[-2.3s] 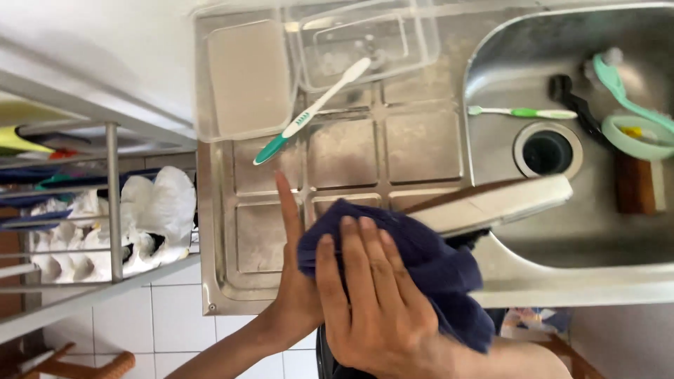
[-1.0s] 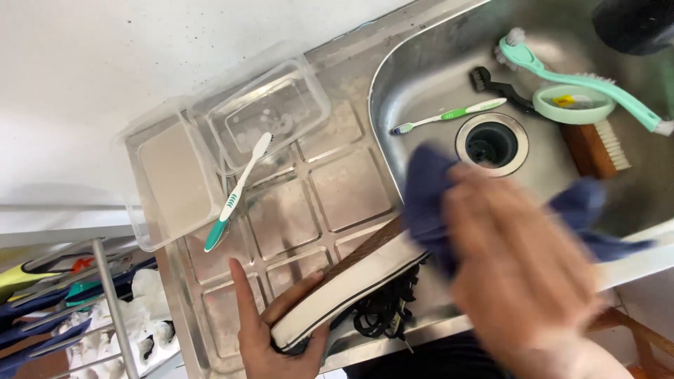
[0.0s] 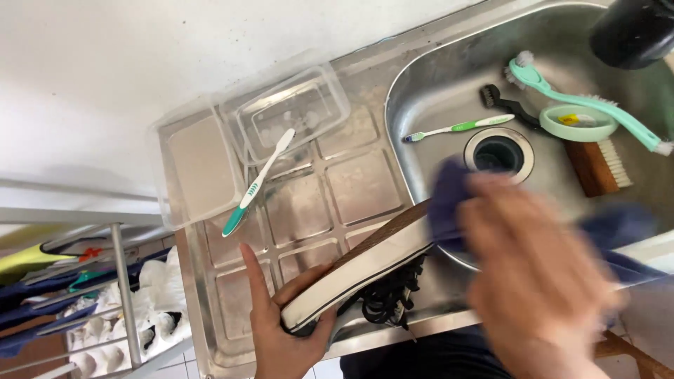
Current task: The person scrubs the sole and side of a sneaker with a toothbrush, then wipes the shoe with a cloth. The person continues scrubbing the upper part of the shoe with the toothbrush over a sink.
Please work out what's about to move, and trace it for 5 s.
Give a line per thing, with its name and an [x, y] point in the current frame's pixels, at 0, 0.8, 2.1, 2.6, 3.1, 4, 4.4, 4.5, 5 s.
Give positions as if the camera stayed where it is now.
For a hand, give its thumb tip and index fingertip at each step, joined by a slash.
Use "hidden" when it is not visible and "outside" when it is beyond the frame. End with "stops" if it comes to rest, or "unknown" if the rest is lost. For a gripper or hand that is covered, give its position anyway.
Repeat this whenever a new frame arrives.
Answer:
grey and black sneaker: [379, 263] [378, 250] hidden hidden [383, 288] [364, 284] [357, 284] [365, 283] [371, 264]
navy blue cloth: [455, 211] outside [412, 271] stops
white and lime green toothbrush: [459, 127] [459, 127] [459, 127] [461, 122] [471, 119] [518, 119] [499, 112] [477, 114] [503, 117]
left hand: [333, 302]/[238, 246] [313, 294]/[230, 248] unknown
right hand: [511, 241]/[471, 213] outside/[292, 364] [496, 183]/[486, 188] [490, 125]/[490, 125] [502, 121]/[482, 117] [535, 111]/[511, 109] [523, 112]/[504, 110] [489, 126]/[474, 103] [501, 123]/[490, 100]

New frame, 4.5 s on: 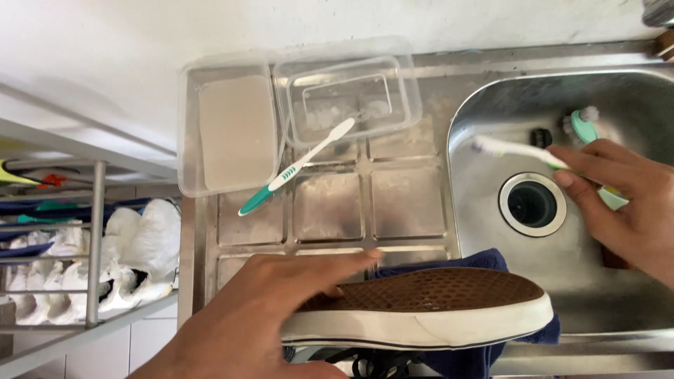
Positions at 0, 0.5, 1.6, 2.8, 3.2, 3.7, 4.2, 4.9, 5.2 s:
grey and black sneaker: [416, 318] [427, 299] [354, 225] [412, 239] [413, 244] [417, 241] [418, 242] [416, 239] [418, 232]
white and lime green toothbrush: [550, 159] [579, 171] [575, 215] [486, 126] [505, 126] [491, 150] [499, 148] [503, 253] [482, 250]
left hand: [356, 378]/[374, 273] [385, 345]/[424, 259] [342, 227]/[340, 188] outside/[384, 280] [403, 287]/[426, 202] [429, 256]/[401, 142] [421, 246]/[421, 179] [409, 229]/[419, 184] [424, 236]/[418, 194]
right hand: [562, 177]/[551, 147] [578, 178]/[570, 150] [507, 335]/[509, 217] [479, 168]/[461, 135] [485, 175]/[485, 136] [483, 182]/[479, 141] [481, 181]/[486, 135] [495, 276]/[482, 224] [483, 274]/[477, 240]

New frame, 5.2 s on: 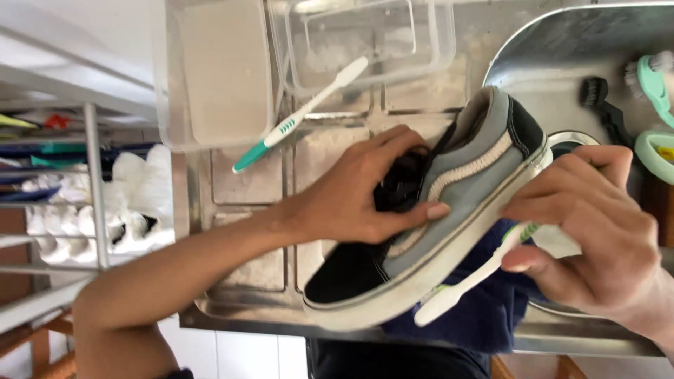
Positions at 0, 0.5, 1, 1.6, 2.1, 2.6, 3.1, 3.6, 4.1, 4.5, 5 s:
white and lime green toothbrush: [514, 238] [518, 266] [571, 242] [557, 259] [532, 267] [517, 271] [526, 271] [550, 232] [504, 276] [506, 281] [502, 283]
left hand: [444, 217]/[442, 164] [441, 209]/[405, 175] [426, 182]/[408, 180] [434, 179]/[418, 173] [425, 187]/[415, 176] [420, 192]/[412, 179] [417, 190]/[415, 174] [418, 179]/[413, 176] [422, 186]/[410, 176] [423, 192]/[413, 178] [423, 196]/[417, 175]
right hand: [512, 266]/[507, 223] [486, 309]/[504, 245] [544, 277]/[569, 212] [551, 283]/[545, 233] [526, 278]/[481, 258] [509, 285]/[471, 270] [513, 278]/[534, 265] [533, 266]/[500, 229] [505, 271]/[462, 264] [463, 276]/[486, 280] [488, 287]/[455, 270]

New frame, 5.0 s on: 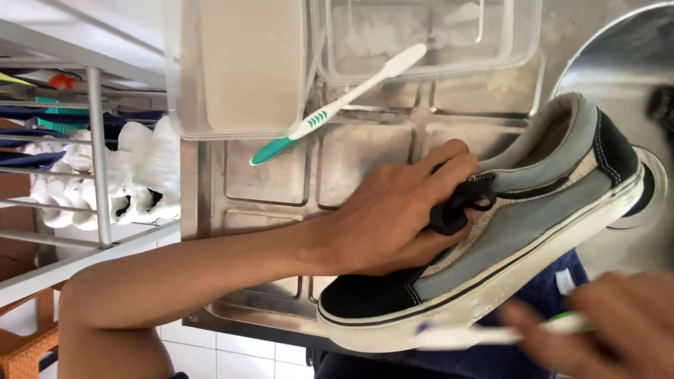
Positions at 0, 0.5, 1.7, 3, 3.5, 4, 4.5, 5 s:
grey and black sneaker: [493, 232] [496, 232] [507, 225] [514, 213] [541, 205] [523, 215] stops
white and lime green toothbrush: [558, 325] [588, 290] outside [639, 234] [641, 235] [629, 236] [647, 237] outside
left hand: [477, 216]/[472, 189] [469, 200]/[467, 187] [488, 192]/[466, 195] [445, 201]/[514, 158] [504, 221]/[551, 173] [484, 212]/[544, 197] [472, 203]/[546, 196] [482, 198]/[546, 193]
right hand: [536, 323]/[501, 302] [561, 272]/[580, 278] [660, 287]/[646, 221] [603, 263]/[672, 242] [591, 272]/[670, 255] [591, 268]/[670, 233] [601, 271]/[662, 219] [616, 246]/[649, 220]

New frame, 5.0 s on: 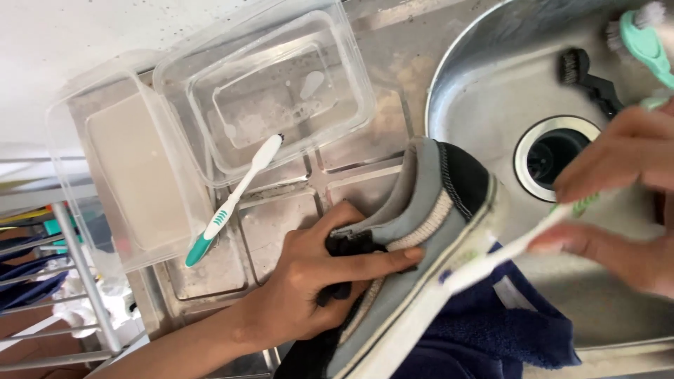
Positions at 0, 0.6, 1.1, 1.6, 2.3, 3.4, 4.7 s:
white and lime green toothbrush: [563, 213] [552, 232] [572, 193] [609, 134] [589, 155] [608, 149] [579, 180]
left hand: [373, 258]/[410, 251] [384, 259]/[422, 252] [377, 257]/[421, 249] [380, 259]/[420, 252] [389, 264]/[424, 252] stops
right hand: [517, 263]/[538, 230] [526, 256]/[556, 216] [541, 215]/[570, 182] [561, 159]/[591, 133] [556, 190]/[581, 144] [570, 190]/[588, 155] [548, 207]/[570, 168]

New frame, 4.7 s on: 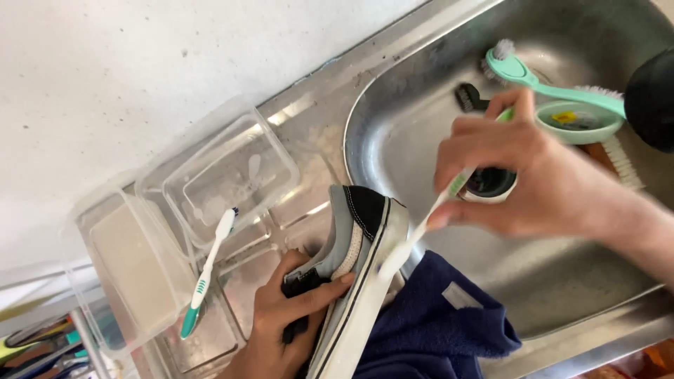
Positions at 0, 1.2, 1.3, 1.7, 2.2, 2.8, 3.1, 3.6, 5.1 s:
grey and black sneaker: [345, 293] [335, 297] [337, 298] [335, 302] [345, 297] [339, 313] [342, 302] [332, 308] [341, 309]
white and lime green toothbrush: [455, 185] [466, 171] [435, 228] [425, 286] [450, 263] [441, 266] [399, 313] [401, 342] [413, 313]
left hand: [330, 290]/[351, 272] [320, 287]/[342, 269] [320, 286]/[338, 267] [312, 289]/[337, 273] [327, 285]/[340, 270] [317, 295]/[333, 276] [320, 291]/[338, 273] [319, 301]/[332, 286] [315, 298]/[335, 273]
right hand: [443, 211]/[445, 178] [445, 218]/[449, 185] [419, 277]/[434, 238] [422, 309]/[427, 285] [451, 306]/[437, 278] [440, 275]/[401, 271] [391, 321]/[363, 315] [395, 351]/[365, 329] [401, 316]/[362, 310]

